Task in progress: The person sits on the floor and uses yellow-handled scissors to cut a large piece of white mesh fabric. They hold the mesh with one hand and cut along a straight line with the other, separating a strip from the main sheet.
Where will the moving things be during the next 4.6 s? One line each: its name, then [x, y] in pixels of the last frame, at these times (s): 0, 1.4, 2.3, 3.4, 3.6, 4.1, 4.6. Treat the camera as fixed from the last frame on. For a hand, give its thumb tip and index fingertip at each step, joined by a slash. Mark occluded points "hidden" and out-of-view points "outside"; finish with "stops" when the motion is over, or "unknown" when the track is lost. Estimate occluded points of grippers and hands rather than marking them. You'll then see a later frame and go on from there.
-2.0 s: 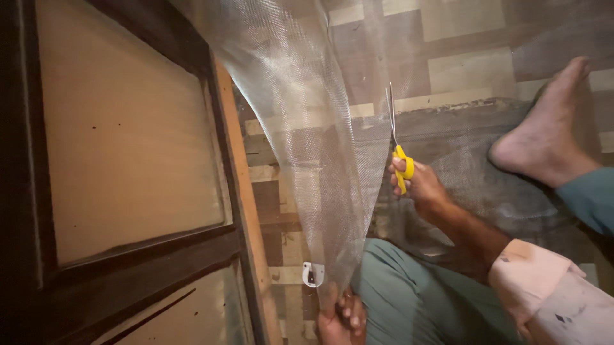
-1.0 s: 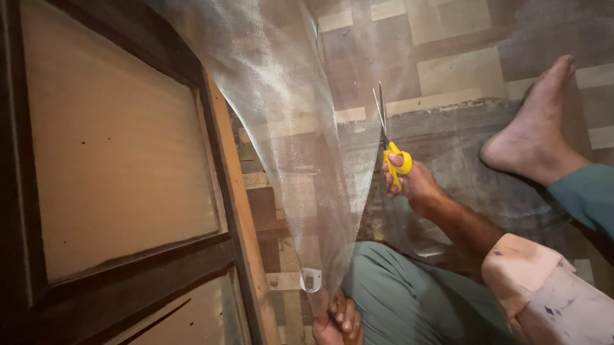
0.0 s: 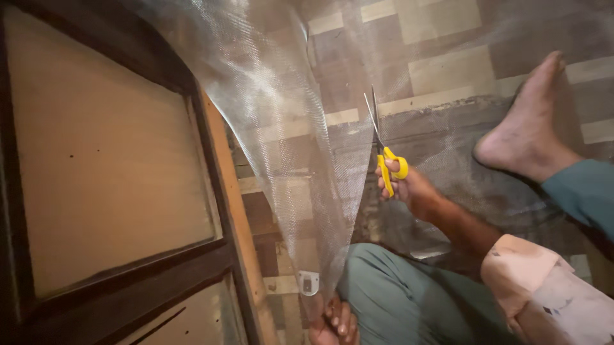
yellow-handled scissors: [382, 151] [382, 150] [384, 159] outside outside outside [579, 286]
white mesh sheet: [309, 127] [305, 134] [304, 139] [495, 221] stops
left hand: [310, 301]/[327, 312] [312, 305]/[329, 317] [313, 301]/[328, 313] [322, 271]/[325, 268] [341, 324]/[345, 316] outside outside
right hand: [389, 162]/[379, 172] [385, 160]/[380, 171] [388, 168]/[381, 181] outside outside outside [578, 306]/[555, 302]

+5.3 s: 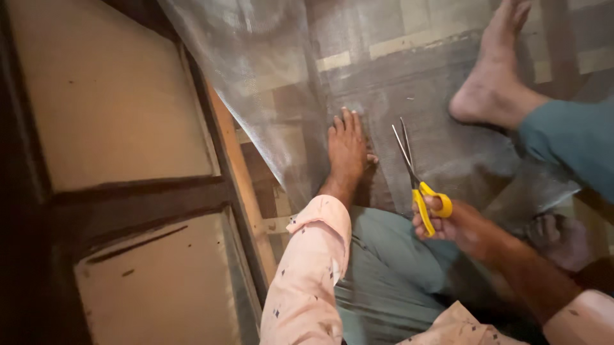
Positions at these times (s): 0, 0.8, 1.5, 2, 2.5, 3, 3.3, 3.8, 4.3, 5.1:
yellow-handled scissors: [417, 185] [384, 160] [377, 145] [378, 145] [379, 143] [377, 132] [376, 131] [383, 148] [393, 159] [373, 115]
white mesh sheet: [345, 81] [324, 64] [318, 58] [315, 57] [315, 56] [315, 55] [313, 54] [316, 51] [320, 53] [305, 48]
left hand: [372, 161]/[353, 111] [361, 144]/[356, 110] [361, 145]/[361, 110] [361, 149]/[360, 110] [357, 149]/[357, 110] [356, 148]/[357, 110] [356, 148]/[356, 110] [357, 141]/[354, 96] [353, 113]/[356, 81] [362, 127]/[353, 85]
right hand: [432, 199]/[417, 209] [392, 170]/[382, 184] [378, 158]/[373, 166] [379, 159]/[374, 166] [380, 156]/[374, 164] [377, 144]/[372, 152] [375, 143]/[373, 152] [387, 161]/[382, 174] [399, 169]/[392, 183] [374, 126]/[371, 136]

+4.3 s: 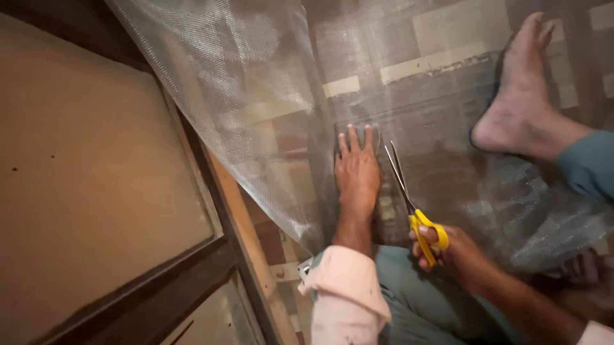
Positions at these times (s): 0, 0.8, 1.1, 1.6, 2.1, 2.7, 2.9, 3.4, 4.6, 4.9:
yellow-handled scissors: [413, 213] [387, 162] [388, 161] [387, 162] [387, 160] [381, 144] [381, 143] [380, 140] [416, 177] [396, 157]
white mesh sheet: [331, 107] [321, 108] [321, 108] [321, 109] [319, 105] [318, 104] [318, 105] [318, 104] [322, 89] [315, 90]
left hand: [364, 159]/[366, 123] [377, 177]/[364, 130] [379, 176]/[365, 130] [376, 172]/[364, 131] [366, 174]/[358, 131] [361, 168]/[357, 129] [363, 169]/[357, 129] [359, 173]/[357, 129] [376, 140]/[355, 96] [364, 145]/[358, 103]
right hand: [423, 229]/[412, 238] [391, 177]/[386, 184] [389, 175]/[385, 183] [390, 176]/[386, 185] [392, 173]/[381, 181] [385, 156]/[379, 166] [385, 155]/[378, 165] [384, 152]/[378, 161] [427, 191]/[414, 203] [408, 171]/[397, 183]

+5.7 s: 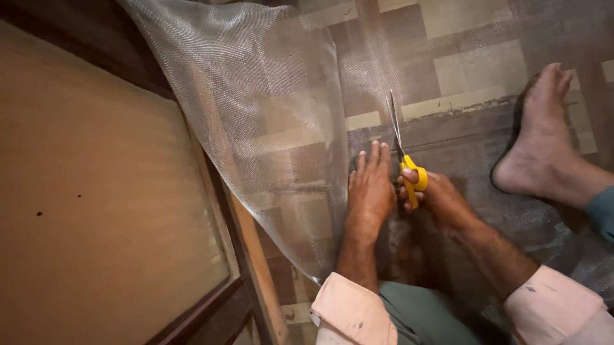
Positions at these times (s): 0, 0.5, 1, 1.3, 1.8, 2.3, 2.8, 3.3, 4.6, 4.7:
yellow-handled scissors: [404, 159] [404, 160] [406, 156] [407, 155] [405, 155] [405, 142] [404, 142] [415, 168] [406, 137] [403, 133]
left hand: [384, 185]/[383, 144] [384, 183]/[383, 143] [381, 183]/[383, 142] [383, 185]/[383, 144] [383, 185]/[379, 143] [382, 185]/[379, 142] [382, 183]/[380, 141] [382, 175]/[381, 130] [385, 150]/[385, 113] [387, 151]/[384, 115]
right hand: [409, 172]/[400, 178] [405, 175]/[399, 183] [414, 168]/[402, 176] [413, 168]/[403, 178] [411, 171]/[401, 178] [412, 157]/[402, 167] [406, 157]/[400, 164] [423, 183]/[413, 196] [413, 149]/[403, 162] [408, 143]/[399, 157]

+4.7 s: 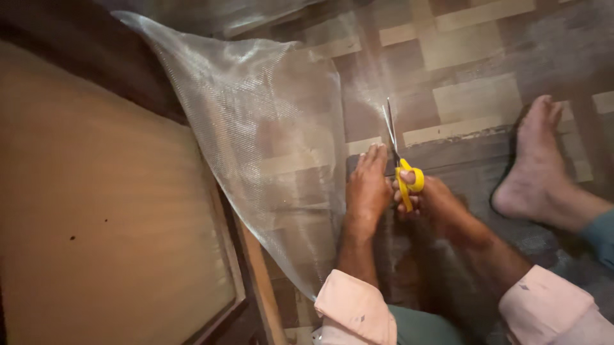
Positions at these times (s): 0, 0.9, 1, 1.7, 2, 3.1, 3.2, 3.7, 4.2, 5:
yellow-handled scissors: [399, 163] [399, 153] [398, 153] [399, 148] [395, 139] [394, 139] [394, 136] [390, 123] stops
left hand: [384, 179]/[381, 145] [381, 179]/[381, 145] [379, 178]/[381, 146] [372, 177]/[374, 144] [374, 177]/[373, 145] [366, 178]/[365, 145] stops
right hand: [404, 173]/[395, 185] [401, 166]/[396, 173] [401, 167]/[397, 175] [406, 159]/[396, 170] [399, 149]/[393, 160] [402, 149]/[392, 159] [404, 145]/[392, 157] [395, 136]/[388, 145] [392, 133]/[388, 144] [398, 127]/[386, 144]

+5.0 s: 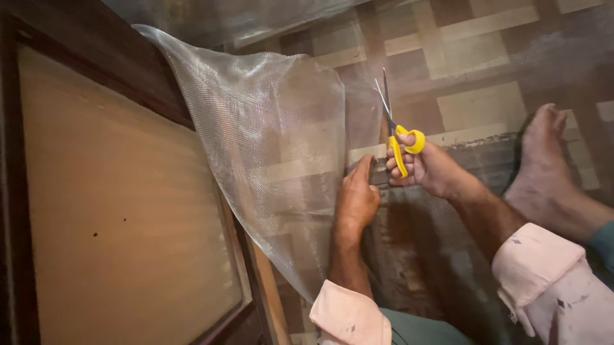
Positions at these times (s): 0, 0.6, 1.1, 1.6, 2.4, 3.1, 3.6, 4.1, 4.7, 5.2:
yellow-handled scissors: [394, 131] [389, 130] [395, 125] [393, 119] [394, 116] [385, 114] [394, 116] [397, 116] [406, 162] [459, 183]
white mesh sheet: [336, 151] [340, 144] [341, 143] [340, 142] [341, 141] [339, 141] [341, 140] [341, 141] [341, 141] [342, 136]
left hand: [370, 184]/[368, 153] [371, 184]/[373, 153] [373, 185]/[373, 151] [372, 185]/[374, 153] [371, 186]/[374, 153] [371, 185]/[373, 154] [370, 184]/[375, 153] [370, 186]/[373, 153] [380, 181]/[379, 146] [408, 148]/[374, 108]
right hand: [402, 136]/[391, 152] [382, 140]/[397, 147] [403, 130]/[390, 148] [398, 123]/[389, 141] [395, 124]/[392, 138] [380, 127]/[389, 145] [402, 119]/[395, 137] [402, 121]/[399, 139] [411, 175]/[409, 190] [461, 206]/[451, 208]

